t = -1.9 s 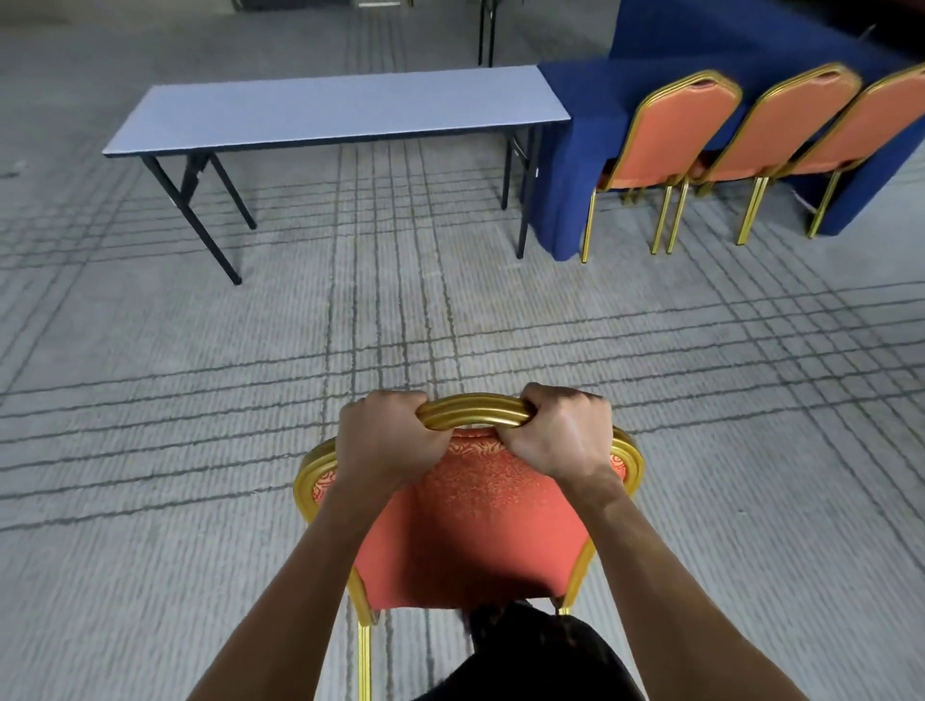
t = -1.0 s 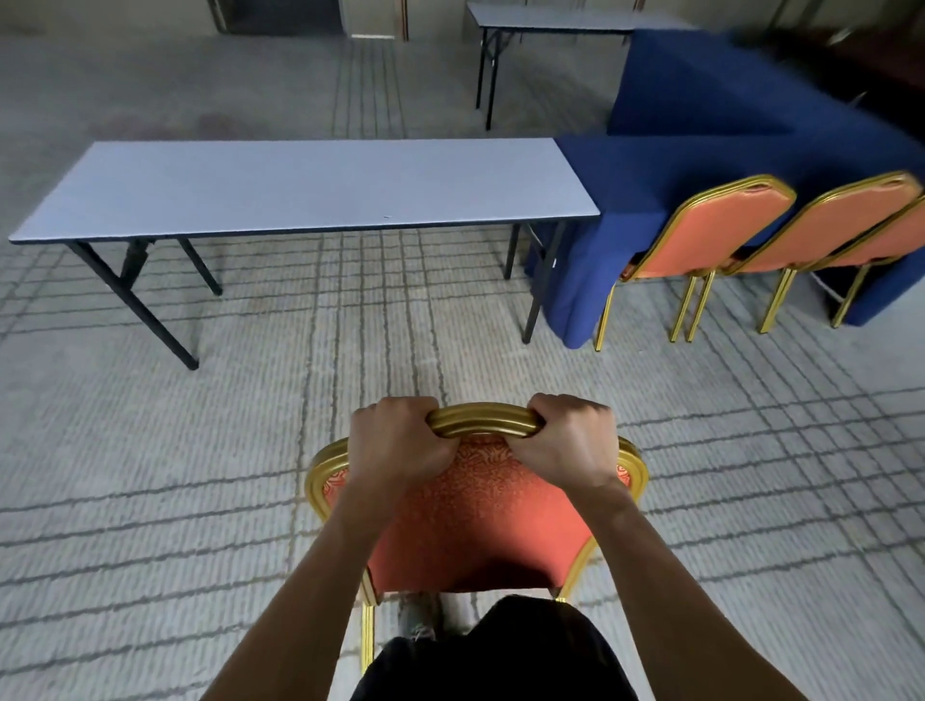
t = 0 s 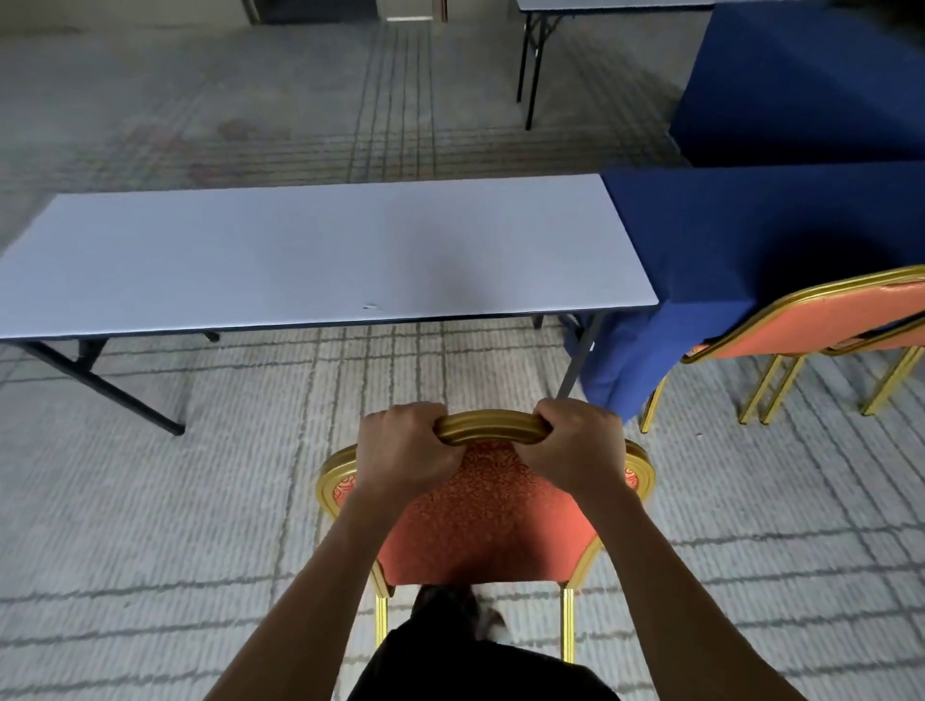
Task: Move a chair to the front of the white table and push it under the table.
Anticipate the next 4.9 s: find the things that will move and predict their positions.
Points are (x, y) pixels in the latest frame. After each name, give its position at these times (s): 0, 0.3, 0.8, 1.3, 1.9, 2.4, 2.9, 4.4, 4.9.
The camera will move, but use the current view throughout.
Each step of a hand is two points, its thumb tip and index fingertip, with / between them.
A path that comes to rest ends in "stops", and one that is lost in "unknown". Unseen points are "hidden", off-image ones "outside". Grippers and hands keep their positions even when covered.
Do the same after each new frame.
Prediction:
orange chair with gold frame: (481, 528) (490, 443) (499, 359) (509, 309) (510, 338) (504, 355) (512, 414) (508, 394) (504, 359)
left hand: (453, 433)/(430, 447) (468, 329)/(447, 339) (485, 246)/(472, 251) (495, 209)/(487, 205) (510, 252)/(495, 246) (520, 322)/(521, 314) (523, 429)/(533, 403) (487, 384)/(492, 381) (482, 323)/(482, 320)
right hand: (524, 436)/(553, 442) (522, 330)/(549, 334) (535, 252)/(552, 253) (542, 195)/(553, 201) (539, 251)/(544, 246) (531, 323)/(532, 319) (538, 428)/(535, 417) (557, 387)/(556, 386) (544, 323)/(545, 325)

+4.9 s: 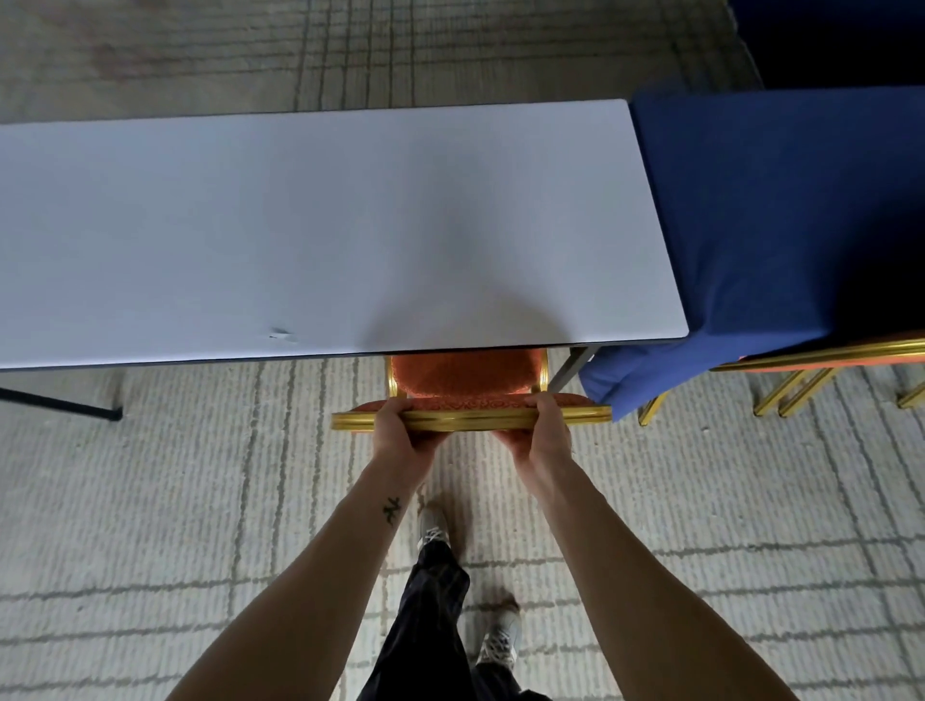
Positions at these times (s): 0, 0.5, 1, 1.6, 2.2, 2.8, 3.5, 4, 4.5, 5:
orange chair with gold frame: (471, 397) (477, 371) (465, 361) stops
left hand: (422, 406)/(423, 401) (427, 342)/(432, 340) (422, 340)/(442, 365) (336, 594)/(367, 551) outside unknown
right hand: (517, 403)/(520, 400) (522, 337)/(521, 336) (527, 344)/(514, 354) (467, 476)/(435, 483) outside unknown

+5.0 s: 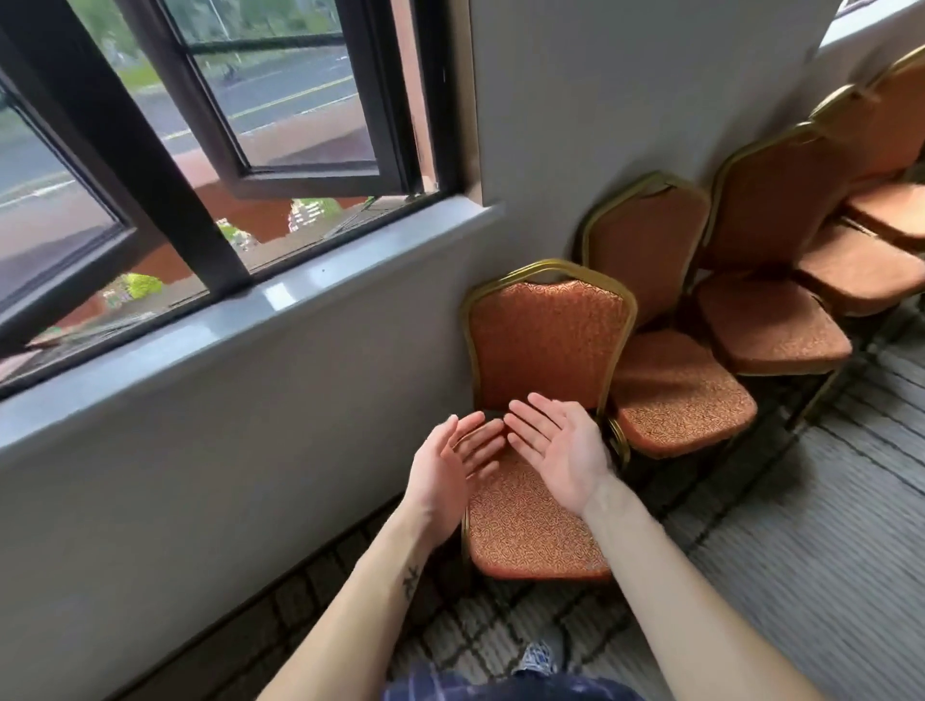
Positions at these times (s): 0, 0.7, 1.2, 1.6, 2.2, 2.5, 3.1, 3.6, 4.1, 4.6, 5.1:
orange chair with gold frame: (546, 434) (546, 434) (556, 431) (559, 448) (557, 501) (558, 529) (541, 550) (554, 556) (578, 574) (548, 669) (563, 666)
left hand: (460, 417)/(490, 414) (503, 249)/(514, 250) (535, 249)/(544, 250) (549, 254)/(561, 255) (578, 314)/(613, 342) (596, 357)/(616, 384) (619, 452)/(643, 474) (661, 441)/(674, 459) (683, 420)/(674, 409) (626, 573)/(645, 562) (652, 633)/(664, 618)
right hand: (552, 404)/(526, 397) (534, 263)/(528, 263) (538, 263)/(536, 262) (547, 263)/(541, 268) (561, 317)/(587, 334) (579, 348)/(600, 368) (590, 434)/(593, 451) (617, 435)/(633, 452) (656, 435)/(670, 456) (586, 633)/(597, 666) outside

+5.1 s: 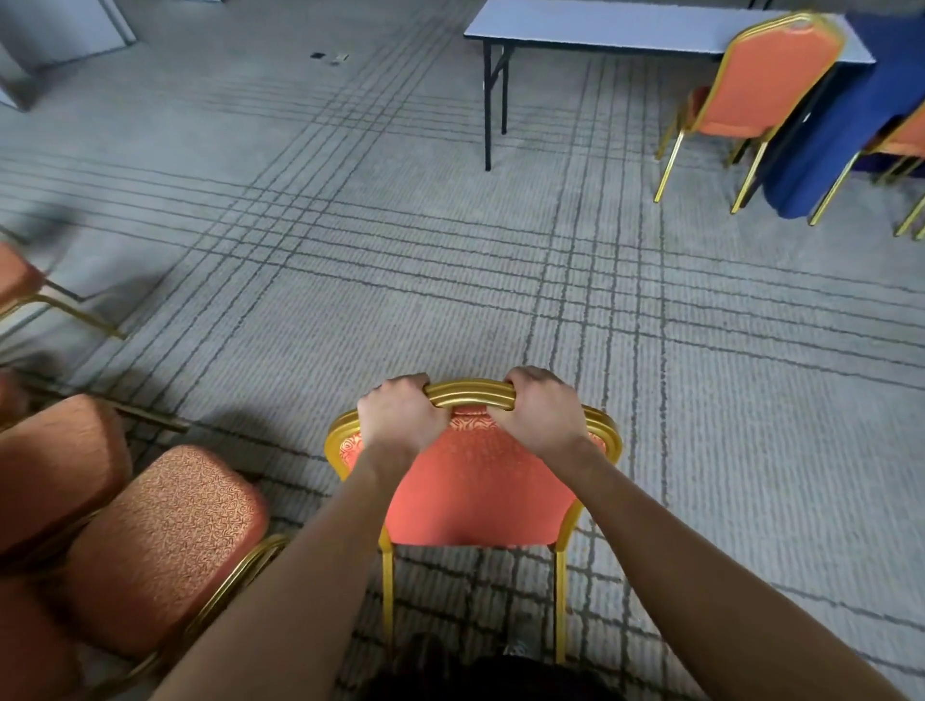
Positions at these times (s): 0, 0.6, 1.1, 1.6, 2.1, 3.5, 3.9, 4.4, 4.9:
orange chair with gold frame: (474, 499) (458, 389) (470, 316) (552, 221) (595, 149) (660, 18) outside outside outside
left hand: (441, 407)/(427, 406) (444, 311)/(423, 315) (466, 253)/(442, 246) (551, 164)/(534, 160) (594, 104)/(577, 104) outside outside outside outside
right hand: (491, 402)/(512, 391) (488, 302)/(508, 306) (510, 244)/(529, 257) (586, 164)/(602, 175) (627, 110)/(640, 117) (683, 0)/outside outside outside outside

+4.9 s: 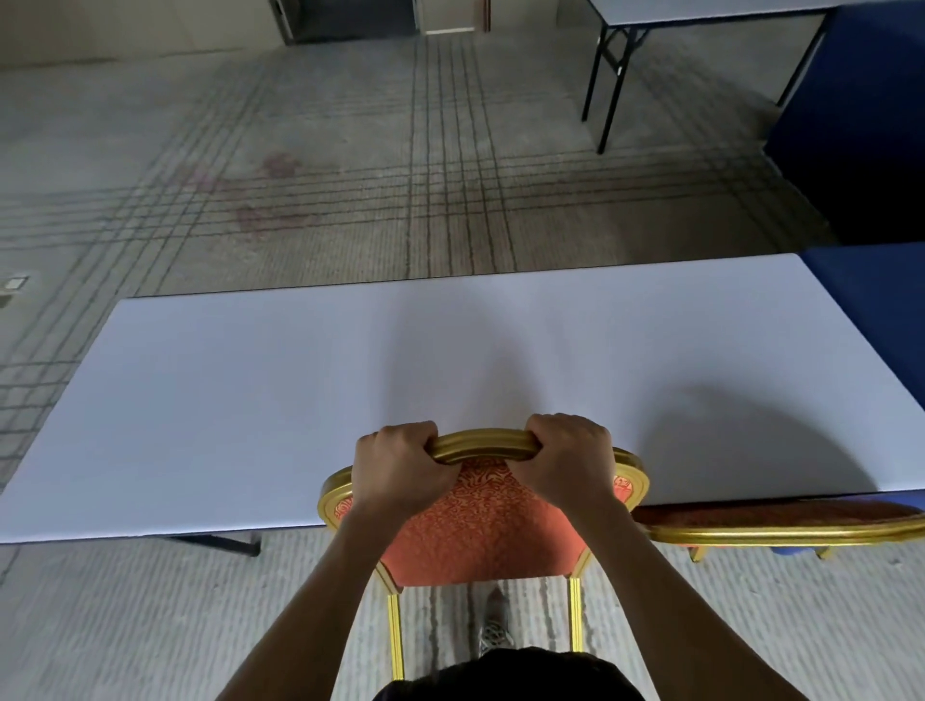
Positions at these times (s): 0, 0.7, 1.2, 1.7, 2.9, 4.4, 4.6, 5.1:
orange chair with gold frame: (484, 535) (461, 648) outside outside outside (488, 547) stops
left hand: (446, 451)/(421, 464) (467, 565)/(444, 549) outside outside outside (463, 524)/(475, 521) stops
right hand: (518, 448)/(536, 457) (489, 558)/(509, 550) outside outside outside (534, 523)/(527, 519) (536, 524)/(530, 517) (542, 519)/(532, 517)

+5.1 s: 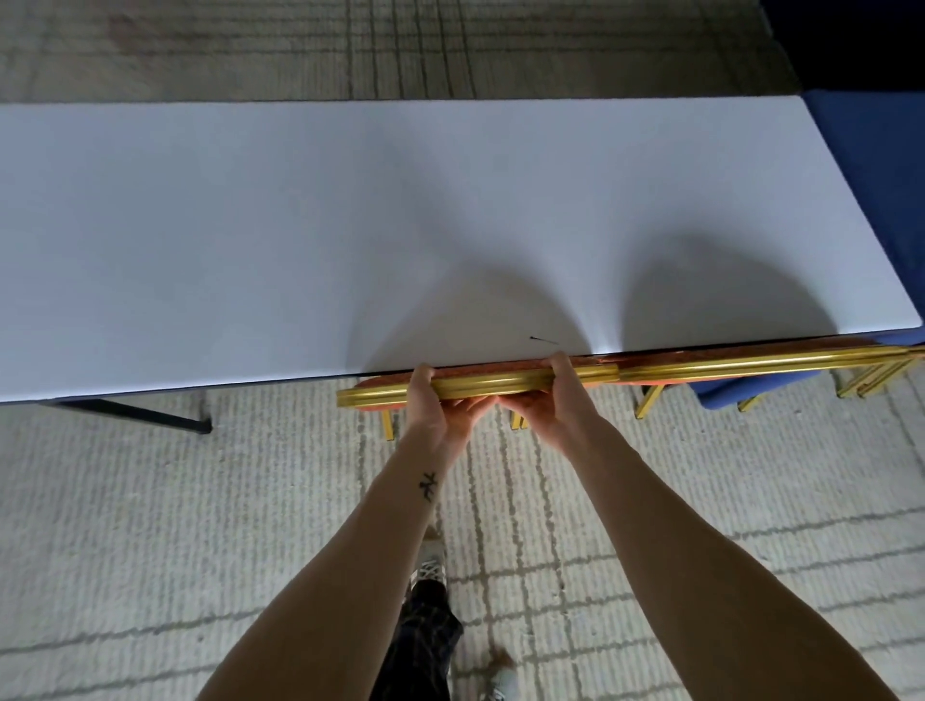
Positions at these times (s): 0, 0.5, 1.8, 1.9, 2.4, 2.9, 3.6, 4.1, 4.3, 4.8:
orange chair with gold frame: (480, 383) (483, 380) outside outside hidden hidden hidden hidden hidden hidden
left hand: (452, 367)/(461, 368) (454, 366)/(466, 365) outside outside unknown
right hand: (534, 359)/(521, 359) (534, 360)/(520, 362) outside outside unknown

